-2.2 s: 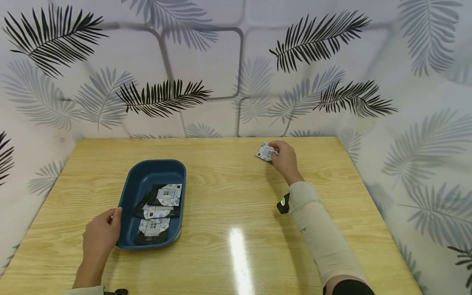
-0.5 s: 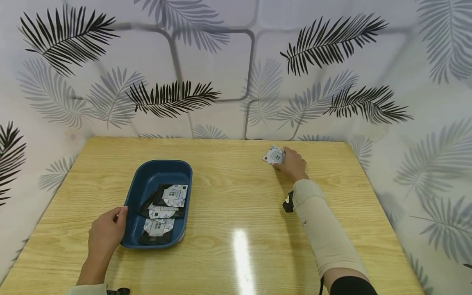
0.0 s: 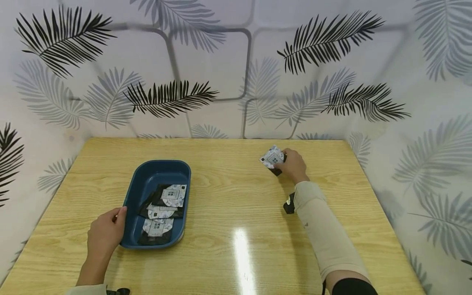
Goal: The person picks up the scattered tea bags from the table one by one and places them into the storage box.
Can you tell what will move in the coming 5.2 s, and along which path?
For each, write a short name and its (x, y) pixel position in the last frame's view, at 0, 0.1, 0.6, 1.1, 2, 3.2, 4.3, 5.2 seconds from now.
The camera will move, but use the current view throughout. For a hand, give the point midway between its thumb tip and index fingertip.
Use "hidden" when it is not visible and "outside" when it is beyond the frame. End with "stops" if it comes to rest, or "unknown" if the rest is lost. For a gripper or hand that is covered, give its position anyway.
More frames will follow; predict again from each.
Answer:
black and white tea bag: (274, 160) (274, 160) (268, 153) (259, 149) (251, 146) (238, 141) (223, 147) (206, 160)
right hand: (276, 158) (276, 158) (271, 148) (263, 145) (254, 143) (243, 138) (229, 144) (214, 156)

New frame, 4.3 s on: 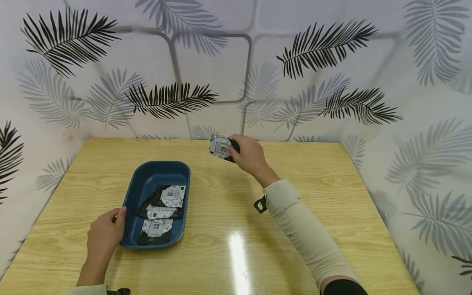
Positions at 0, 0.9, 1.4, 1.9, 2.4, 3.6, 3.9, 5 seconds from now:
black and white tea bag: (223, 148) (205, 162) (197, 165) (184, 169) (176, 175) (151, 192) (147, 200) (148, 216)
right hand: (229, 145) (214, 157) (208, 160) (195, 165) (188, 168) (166, 183) (162, 189) (164, 205)

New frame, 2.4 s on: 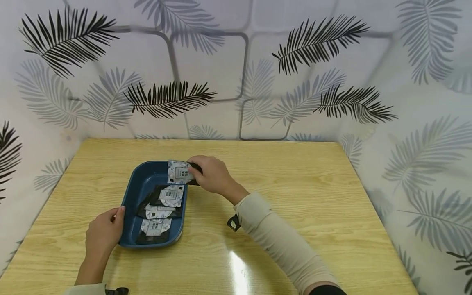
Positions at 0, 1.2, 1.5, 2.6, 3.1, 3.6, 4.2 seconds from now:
black and white tea bag: (181, 173) (158, 193) (154, 202) (155, 219) (156, 215) (158, 219) (158, 219)
right hand: (192, 166) (171, 183) (168, 190) (170, 207) (169, 200) (170, 200) (175, 196)

